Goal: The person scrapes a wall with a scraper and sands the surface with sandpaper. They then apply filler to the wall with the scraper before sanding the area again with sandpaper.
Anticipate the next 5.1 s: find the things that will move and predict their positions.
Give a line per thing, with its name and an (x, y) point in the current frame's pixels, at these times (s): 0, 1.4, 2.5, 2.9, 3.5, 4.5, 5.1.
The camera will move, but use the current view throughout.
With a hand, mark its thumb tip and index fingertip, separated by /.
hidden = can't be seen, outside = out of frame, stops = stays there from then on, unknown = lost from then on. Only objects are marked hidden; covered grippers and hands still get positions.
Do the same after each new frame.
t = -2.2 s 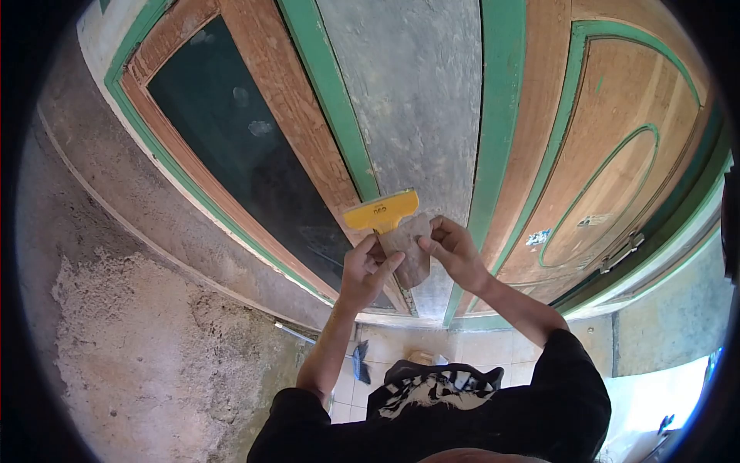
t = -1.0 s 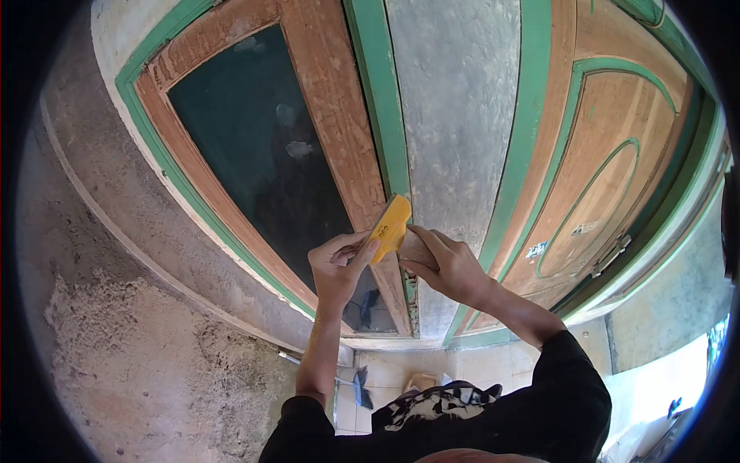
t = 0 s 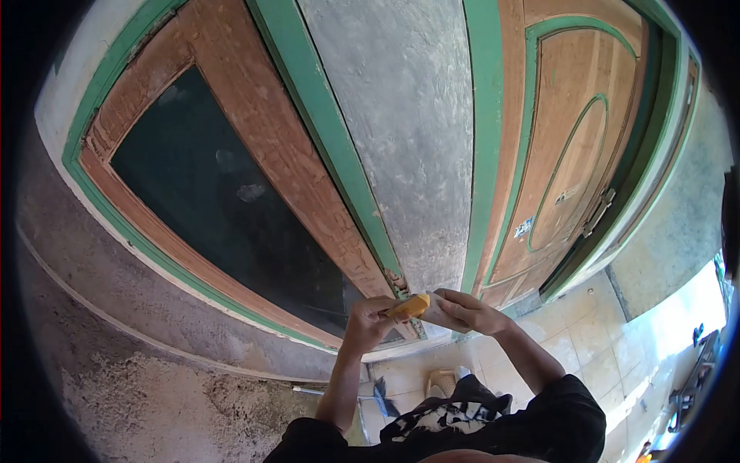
yellow scraper: (410, 308) (403, 326) (352, 164) outside hidden hidden hidden
piece of sandpaper: (437, 310) (426, 338) (392, 187) outside hidden hidden hidden
left hand: (407, 316)/(407, 305) (404, 335)/(396, 326) (358, 186)/(346, 179) unknown
right hand: (442, 301)/(429, 306) (439, 342)/(425, 326) (427, 211)/(387, 185) outside unknown

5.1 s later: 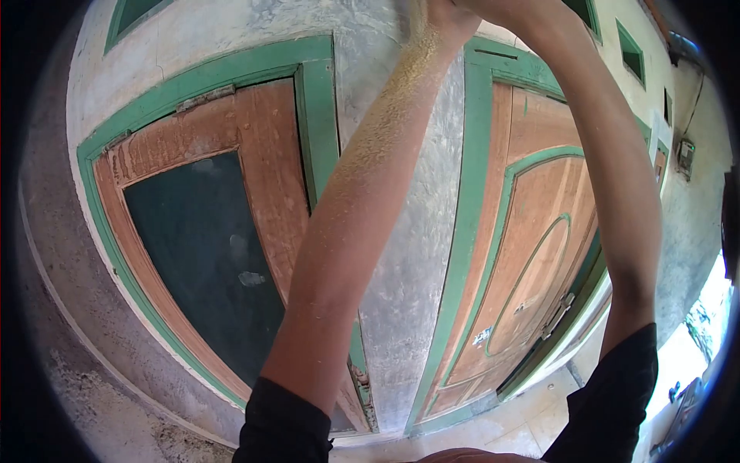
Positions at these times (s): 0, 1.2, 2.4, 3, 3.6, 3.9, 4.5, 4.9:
yellow scraper: hidden (341, 5) (326, 13) (323, 16) (321, 20) (327, 20) (333, 24) (337, 26)
left hand: outside (462, 9)/outside (458, 6)/outside (449, 8)/outside (452, 23)/outside (457, 30)/outside (456, 26)/outside (450, 11)/outside
right hand: outside outside outside outside outside/(404, 5) outside outside/(403, 1) outside

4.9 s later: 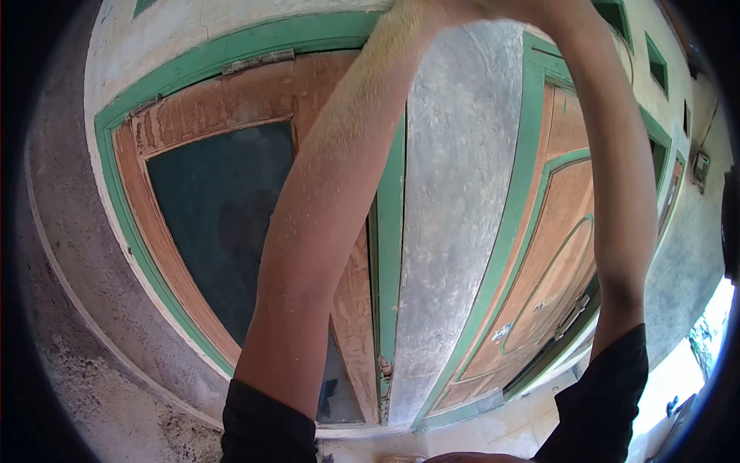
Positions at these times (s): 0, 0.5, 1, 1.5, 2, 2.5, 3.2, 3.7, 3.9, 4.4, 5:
yellow scraper: (414, 5) (416, 9) hidden hidden hidden hidden (392, 10) (395, 12) (394, 12) (389, 13) hidden
left hand: (527, 10)/outside (529, 19)/outside outside (503, 24)/outside (441, 66)/(455, 11) (446, 115)/(455, 96) (431, 88)/(440, 72) (358, 25)/outside (471, 58)/outside (525, 15)/outside (524, 26)/outside
right hand: outside (505, 21)/(512, 16) outside (471, 19)/(482, 17) outside outside (445, 1)/outside outside/(463, 2) (455, 10)/(471, 21) outside/(485, 2) outside

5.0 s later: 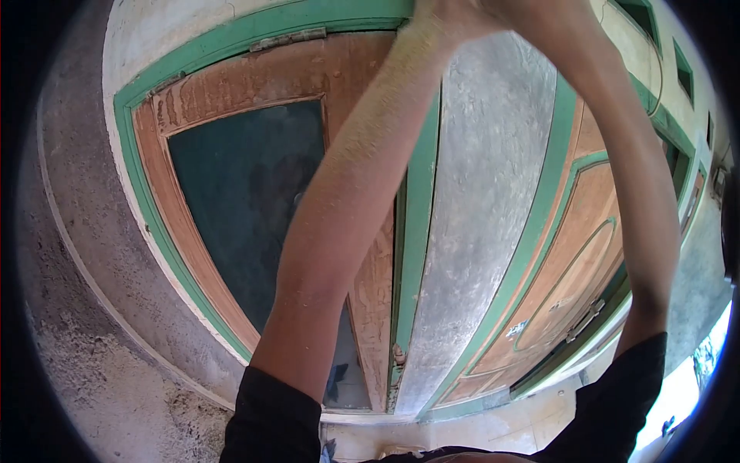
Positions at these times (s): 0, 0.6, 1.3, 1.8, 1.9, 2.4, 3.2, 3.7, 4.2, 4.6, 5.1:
yellow scraper: hidden hidden (439, 34) (422, 349) (410, 369) (387, 405) (330, 393) (317, 389) (290, 366) (305, 362) (312, 367)
piece of sandpaper: hidden hidden hidden (438, 365) (423, 385) (429, 370) (442, 335) (459, 41) outside outside outside
left hand: (564, 19)/outside (558, 14)/outside (505, 106)/(526, 60) (389, 407)/(388, 402) (392, 406)/(384, 387) (386, 407)/(395, 405) (336, 400)/(336, 393) (316, 397)/(320, 390) (290, 375)/(296, 365) (303, 370)/(310, 358) (313, 377)/(318, 368)
right hand: outside outside (473, 78)/(479, 74) (434, 373)/(438, 352) (418, 390)/(420, 374) (395, 428)/(397, 418) (450, 353)/(452, 345) (475, 58)/(480, 44) (354, 6)/outside outside outside

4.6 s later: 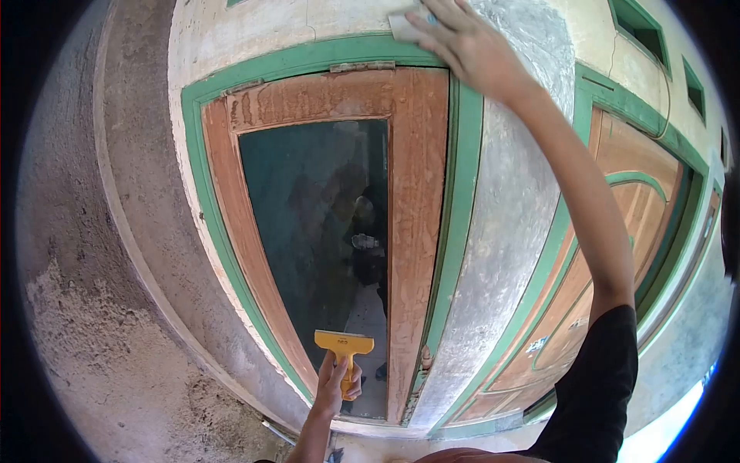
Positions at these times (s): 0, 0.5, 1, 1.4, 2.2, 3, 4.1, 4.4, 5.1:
yellow scraper: (345, 350) (352, 354) (345, 359) (341, 361) (352, 368) (338, 373) (352, 370) (345, 369) (351, 367)
piece of sandpaper: (410, 25) (476, 26) (494, 47) (500, 50) (513, 54) hidden hidden hidden hidden
left hand: (343, 356)/(349, 347) (352, 362)/(357, 356) (344, 366)/(350, 357) (341, 367)/(346, 362) (351, 373)/(356, 370) (338, 378)/(345, 371) (350, 375)/(355, 369) (345, 376)/(349, 372) (352, 372)/(356, 369)
right hand: (437, 32)/(421, 7) outside (481, 16)/outside (514, 10)/outside (504, 20)/outside (447, 25)/(438, 5) outside (431, 1)/outside (437, 35)/(421, 15)

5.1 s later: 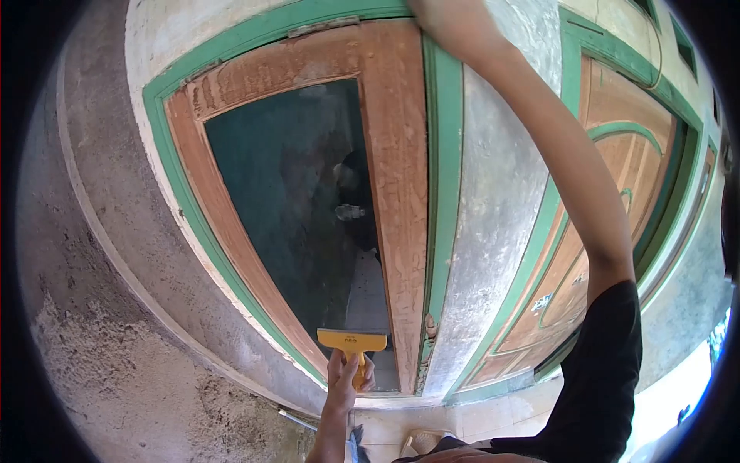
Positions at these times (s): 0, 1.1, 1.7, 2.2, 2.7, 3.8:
yellow scraper: (353, 347) (366, 352) (393, 340) (392, 338) (379, 344) (391, 345)
piece of sandpaper: hidden (478, 142) (468, 222) (466, 252) (473, 164) (457, 333)
left hand: (353, 354)/(358, 349) (366, 358)/(370, 354) (394, 345)/(397, 343) (395, 345)/(397, 341) (381, 350)/(384, 346) (390, 354)/(394, 349)
right hand: outside (507, 144)/(489, 130) (491, 211)/(476, 203) (482, 246)/(469, 240) (499, 165)/(486, 145) (471, 336)/(459, 329)

